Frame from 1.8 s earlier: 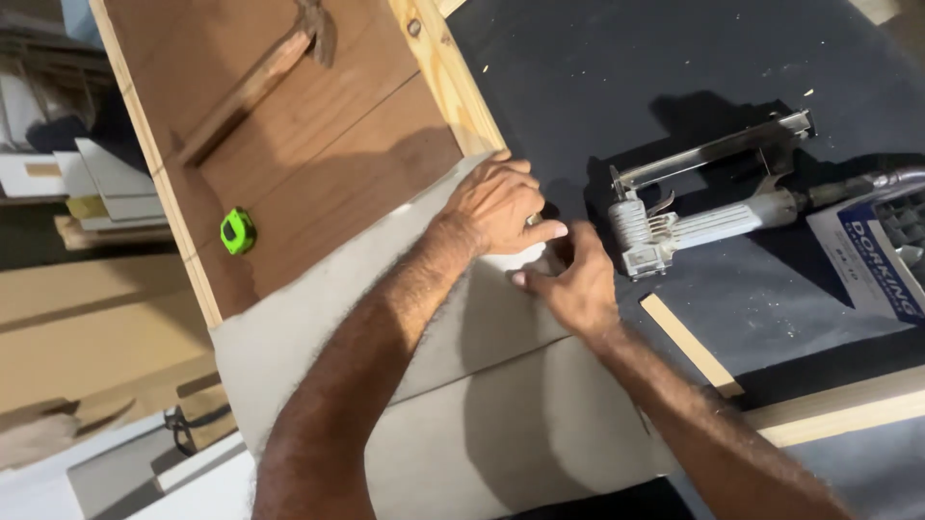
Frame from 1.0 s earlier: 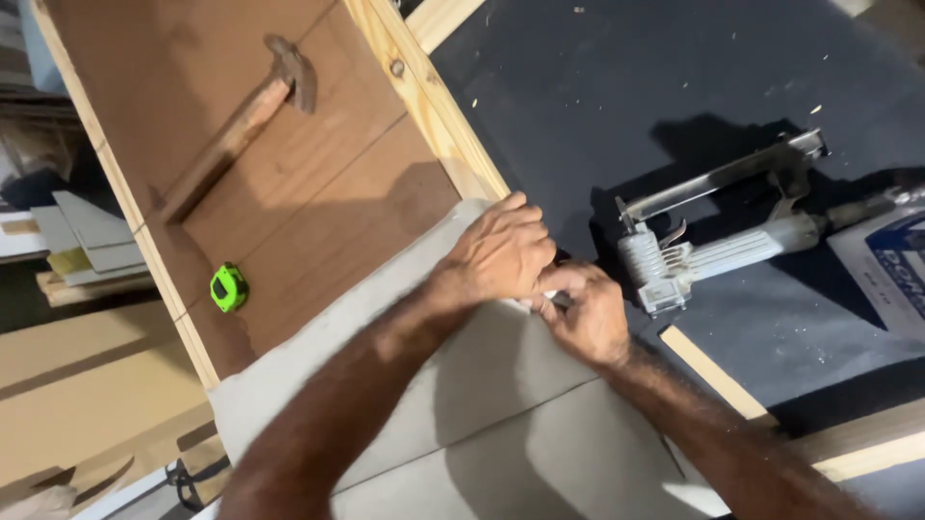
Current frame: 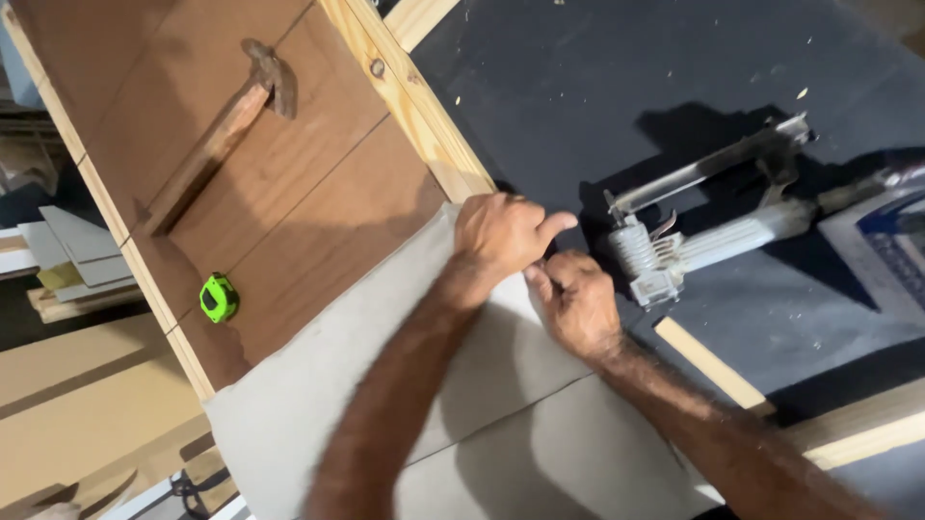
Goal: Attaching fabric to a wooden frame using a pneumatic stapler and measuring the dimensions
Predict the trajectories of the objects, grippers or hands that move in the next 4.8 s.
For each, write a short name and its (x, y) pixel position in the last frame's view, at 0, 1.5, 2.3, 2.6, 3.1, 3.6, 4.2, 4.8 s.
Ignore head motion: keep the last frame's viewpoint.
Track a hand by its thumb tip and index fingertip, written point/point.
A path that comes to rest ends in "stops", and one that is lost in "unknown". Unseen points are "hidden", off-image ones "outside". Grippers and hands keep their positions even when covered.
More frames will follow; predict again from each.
gray pneumatic stapler: (708, 221) (694, 221) (637, 225) (640, 221) (657, 236) (671, 186) (687, 197) (687, 197)
light gray upholstery fabric: (462, 404) (416, 412) (405, 431) (405, 433) (405, 430) (405, 429) (425, 420) (436, 411)
left hand: (571, 224)/(530, 232) (563, 193)/(535, 204) (562, 186)/(548, 192) (566, 185)/(548, 192) (569, 185)/(548, 190) (570, 185)/(547, 187) (554, 191)/(513, 210) (491, 213)/(483, 201)
right hand: (529, 271)/(543, 283) (730, 253)/(663, 195) (637, 259)/(633, 251) (642, 253)/(638, 246) (641, 272)/(641, 263) (658, 230)/(642, 202) (518, 249)/(532, 222) (495, 212)/(506, 207)

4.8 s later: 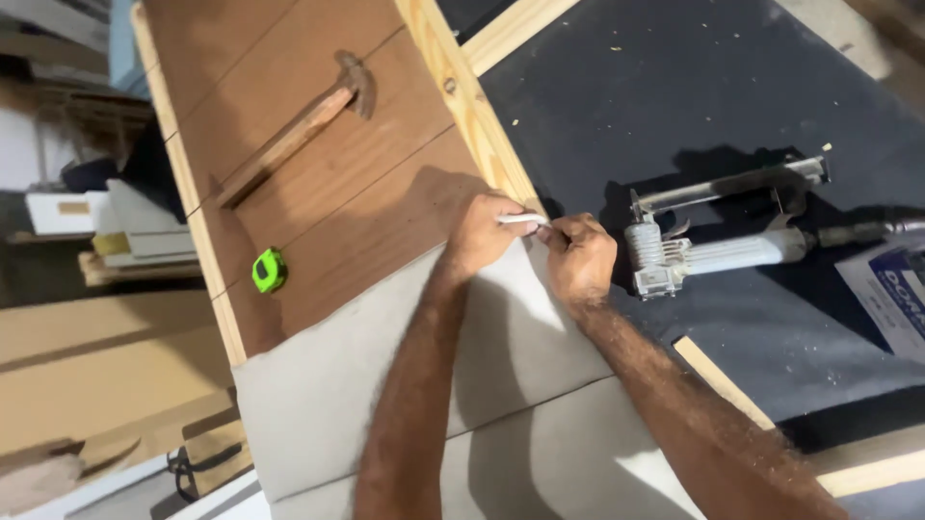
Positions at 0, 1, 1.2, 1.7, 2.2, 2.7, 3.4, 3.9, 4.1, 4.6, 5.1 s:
light gray upholstery fabric: (462, 404) (450, 396) (448, 397) (451, 388) (446, 393) (452, 388) (433, 401) (448, 413) (459, 405) (480, 397) (462, 390)
left hand: (534, 229)/(529, 218) (470, 355)/(405, 322) (501, 328)/(430, 294) (569, 269)/(511, 212) (570, 264)/(517, 204) (547, 252)/(524, 202) (564, 240)/(534, 196) (567, 227)/(526, 178) (572, 206)/(509, 163) (576, 176)/(541, 202) (581, 144)/(544, 168)
right hand: (538, 229)/(549, 226) (559, 218)/(558, 219) (555, 216)/(555, 218) (541, 210)/(547, 208) (538, 187)/(539, 187) (532, 186)/(539, 191) (699, 276)/(686, 239) (552, 287)/(559, 244) (540, 292)/(563, 255) (544, 253)/(556, 257) (587, 252)/(595, 250)

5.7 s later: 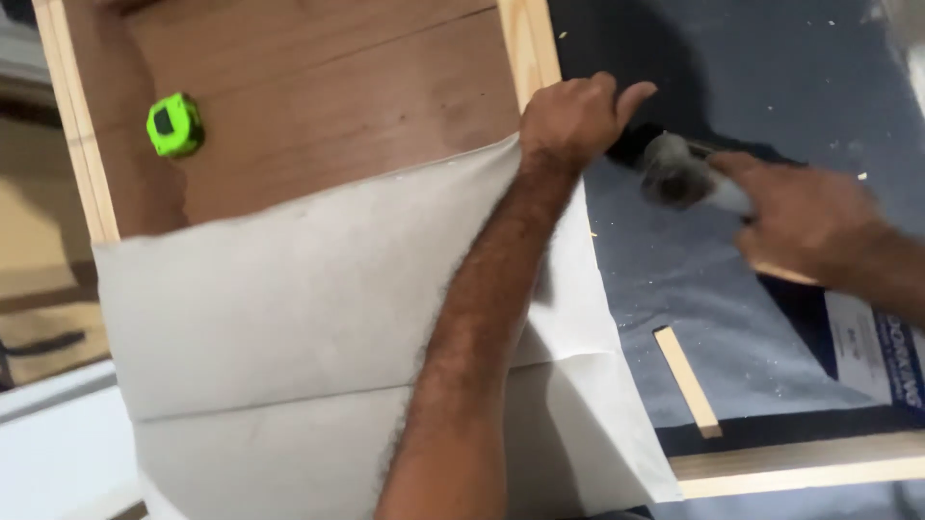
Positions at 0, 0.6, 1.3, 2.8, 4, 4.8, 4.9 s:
gray pneumatic stapler: (715, 183) (698, 178) (694, 204) (749, 218) stops
light gray upholstery fabric: (369, 354) (360, 358) (360, 357) (392, 335) (409, 343) (409, 348) (400, 348)
left hand: (647, 88)/(598, 104) (656, 85)/(608, 101) (656, 83)/(609, 99) (648, 65)/(596, 93) (506, 287)/(433, 229) (591, 212)/(577, 135) (594, 209)/(582, 134)
right hand: (748, 232)/(726, 171) (722, 218)/(726, 199) (724, 236)/(714, 217) (569, 178)/(590, 141) (565, 139)/(571, 141) (617, 137)/(610, 140) (663, 174)/(658, 174)

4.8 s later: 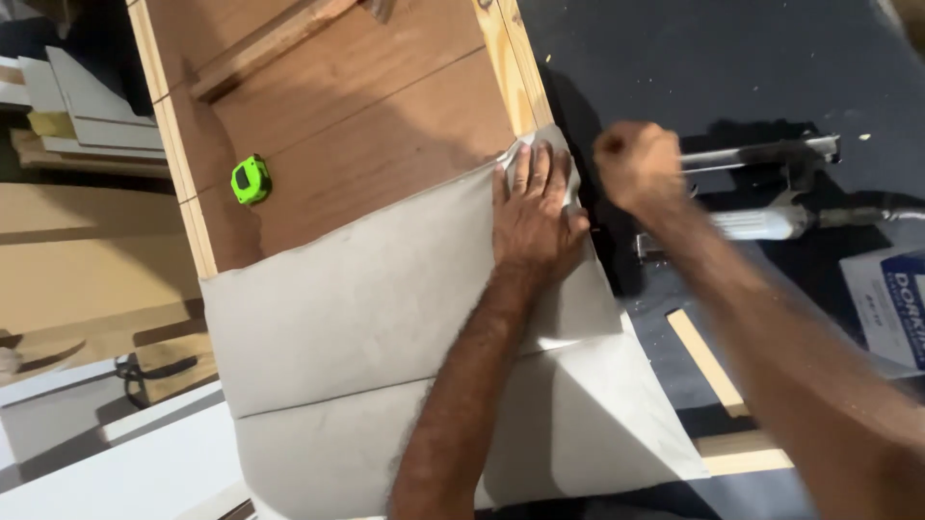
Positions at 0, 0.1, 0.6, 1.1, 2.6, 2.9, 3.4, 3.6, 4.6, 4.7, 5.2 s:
gray pneumatic stapler: (737, 205) (737, 205) (737, 205) (737, 205) (715, 204) (698, 183) (635, 112) (629, 118) (617, 131) (619, 134) (598, 136)
light gray upholstery fabric: (434, 347) (430, 345) (432, 353) (435, 364) (423, 352) (418, 351) (418, 357) (421, 359) (411, 356) (411, 354) (412, 363)
left hand: (582, 215)/(561, 150) (585, 212)/(565, 149) (579, 194)/(564, 138) (558, 169)/(525, 103) (547, 129)/(532, 146) (546, 125)/(533, 145) (544, 134)/(535, 147) (537, 145)/(541, 147) (548, 127)/(543, 140) (556, 124)/(544, 140) (542, 264)/(490, 213)
right hand: (606, 145)/(601, 148) (652, 173)/(649, 173) (662, 206)/(651, 173) (561, 136)/(553, 132) (739, 241)/(708, 198) (731, 217)/(713, 182) (653, 148)/(667, 135) (654, 143)/(670, 126) (646, 161)/(655, 146) (645, 159)/(655, 144) (624, 156)/(633, 152)

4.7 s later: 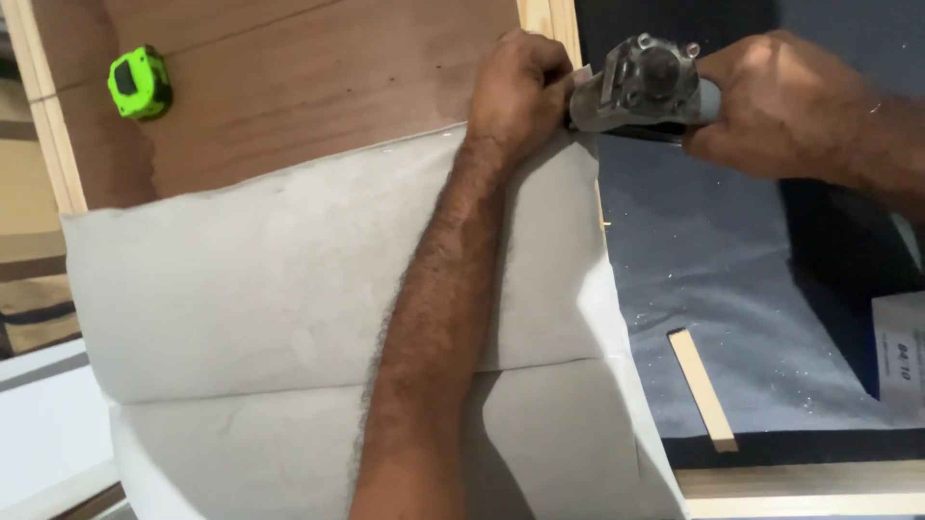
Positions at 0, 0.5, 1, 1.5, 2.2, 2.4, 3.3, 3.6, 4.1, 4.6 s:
gray pneumatic stapler: (672, 95) (646, 93) outside (913, 250) (545, 164) (545, 164) (456, 195) (469, 189) (434, 239) (372, 221)
light gray upholstery fabric: (354, 335) (346, 359) stops
left hand: (581, 70)/(562, 89) (545, 258)/(483, 179) (569, 216)/(499, 142) (533, 218)/(491, 156) (511, 194)/(478, 138) (515, 203)/(479, 139) (424, 236)/(388, 176) (427, 230)/(394, 174) (337, 309)/(333, 205) (306, 304)/(315, 200)
right hand: (693, 137)/(708, 117) (673, 128)/(678, 124) (863, 18)/outside (868, 211)/(881, 246) (478, 137)/(500, 172) (489, 143)/(504, 179) (395, 182)/(400, 221) (402, 175)/(423, 198) (365, 185)/(388, 238) (307, 203)/(327, 231)

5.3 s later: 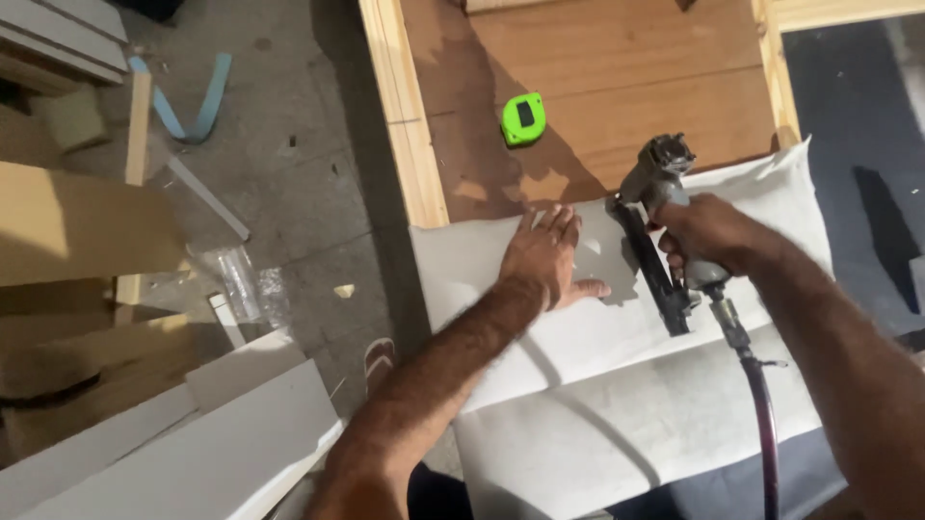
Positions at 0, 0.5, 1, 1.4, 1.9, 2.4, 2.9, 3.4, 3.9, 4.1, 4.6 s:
gray pneumatic stapler: (672, 231) (600, 259) (517, 278) (495, 284) outside (792, 404) (764, 388) stops
bright green tape measure: (522, 118) (522, 118) (522, 118) (522, 118) (522, 118) (522, 118) (531, 126) (511, 160) (344, 325) (360, 242) (395, 217)
green pencil: hidden hidden hidden hidden hidden hidden hidden hidden (356, 372) (406, 489) outside
left hand: (614, 294)/(581, 223) (489, 306)/(473, 228) (389, 369)/(367, 308) (358, 408)/(347, 360) unknown
right hand: (651, 211)/(662, 239) (563, 231)/(569, 255) (477, 263)/(489, 290) (452, 283)/(463, 303) outside (779, 428)/(803, 406) (713, 457)/(712, 459) (453, 472)/(459, 460) (349, 352)/(349, 362) (410, 465)/(412, 463) outside

